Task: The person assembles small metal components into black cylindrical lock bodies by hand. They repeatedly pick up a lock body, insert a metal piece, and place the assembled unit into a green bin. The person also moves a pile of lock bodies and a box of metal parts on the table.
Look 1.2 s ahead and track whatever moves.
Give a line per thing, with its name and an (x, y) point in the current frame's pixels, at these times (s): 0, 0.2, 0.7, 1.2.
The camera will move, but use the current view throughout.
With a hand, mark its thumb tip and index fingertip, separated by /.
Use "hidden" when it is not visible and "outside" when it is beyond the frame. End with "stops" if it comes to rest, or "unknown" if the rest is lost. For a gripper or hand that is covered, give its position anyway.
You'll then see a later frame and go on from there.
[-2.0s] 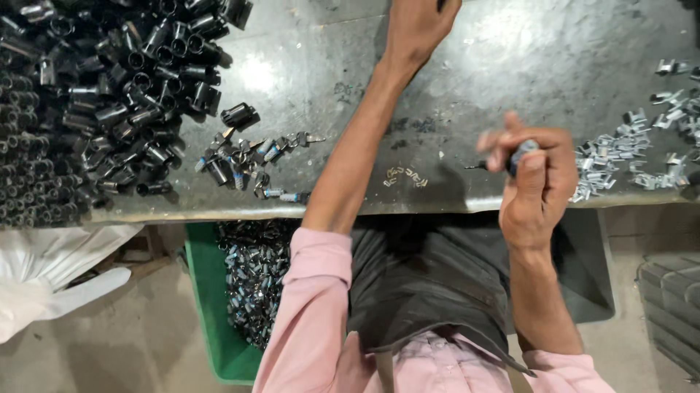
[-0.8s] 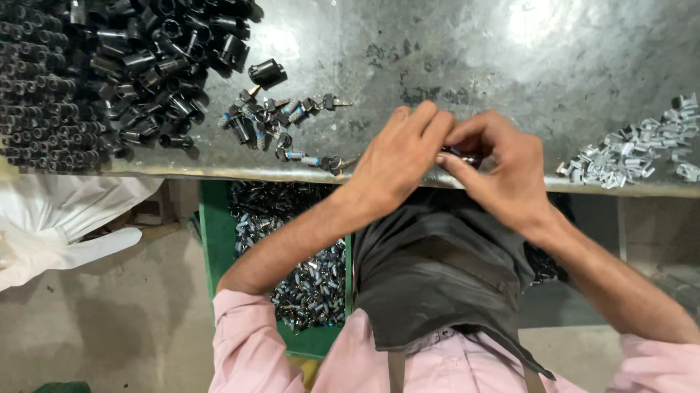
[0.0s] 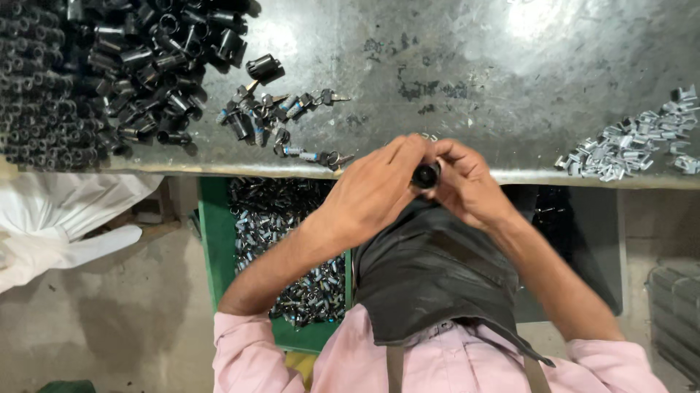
black cylindrical lock body: (425, 175) (428, 187) (614, 266) hidden
pile of black lock bodies: (159, 60) (159, 60) (159, 60) (156, 36)
left hand: (419, 189)/(435, 147) (421, 202)/(433, 157) (156, 65)/(103, 66) (153, 68)/(120, 74)
right hand: (437, 163)/(427, 157) (434, 167)/(421, 167) (628, 243)/(617, 254) (590, 243)/(579, 239)

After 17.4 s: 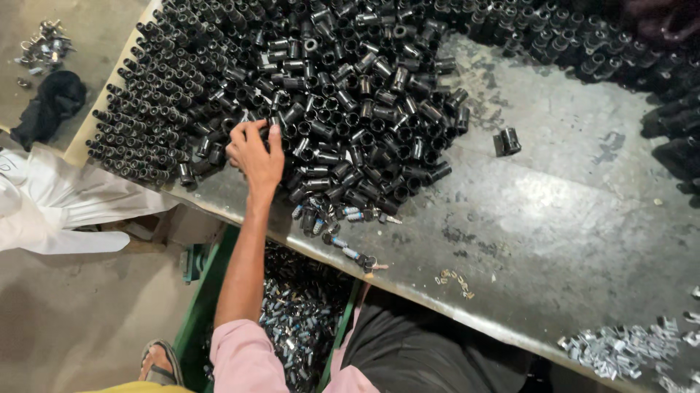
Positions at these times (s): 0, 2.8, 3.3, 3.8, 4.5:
pile of black lock bodies: (345, 115) (337, 78) stops
left hand: (280, 129)/(265, 123) outside unknown
right hand: (592, 330)/(608, 316) outside unknown

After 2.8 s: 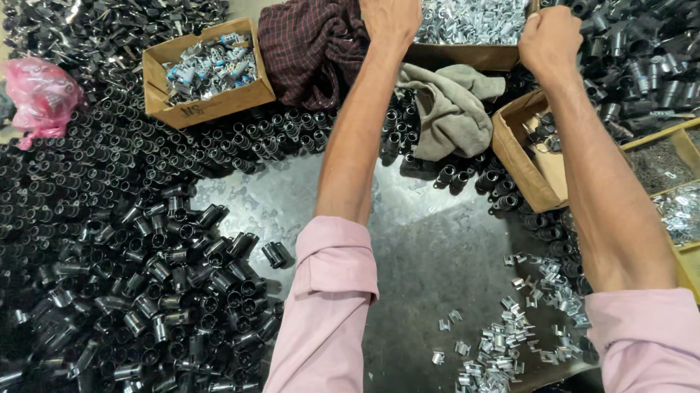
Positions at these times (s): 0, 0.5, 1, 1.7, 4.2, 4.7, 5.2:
cardboard box of metal clips: (465, 31) (479, 112) (500, 239) outside hidden hidden hidden
pile of silver metal clips: (514, 327) (514, 327) (514, 327) (514, 327) (514, 327) (514, 327) (485, 326)

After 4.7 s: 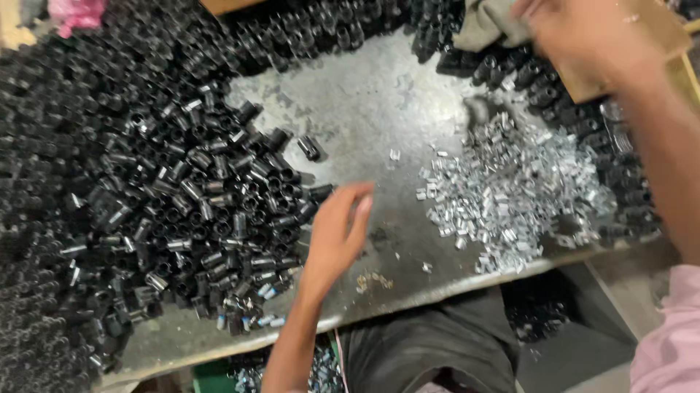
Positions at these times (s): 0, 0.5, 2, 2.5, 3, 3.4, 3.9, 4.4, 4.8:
black cylindrical lock body: (310, 147) (310, 147) (310, 147) (310, 147) (310, 147) (314, 151) (321, 156) (371, 248) (362, 270)
pile of silver metal clips: (509, 191) (504, 192) (508, 199) (524, 191) (522, 183) (522, 167) stops
left hand: (364, 202)/(364, 186) (439, 121)/(452, 97) (460, 120)/(481, 110) (476, 157)/(461, 132) (481, 185)/(488, 178) (306, 132)/(313, 122) (338, 161)/(324, 146) (373, 258)/(366, 236) (372, 264)/(361, 250)
right hand: (514, 42)/(503, 41) (507, 116)/(504, 96) (506, 114)/(505, 95) (472, 138)/(473, 128) (514, 163)/(516, 156) (415, 184)/(413, 171) (412, 195)/(411, 189) (388, 247)/(383, 236) (376, 288)/(365, 267)

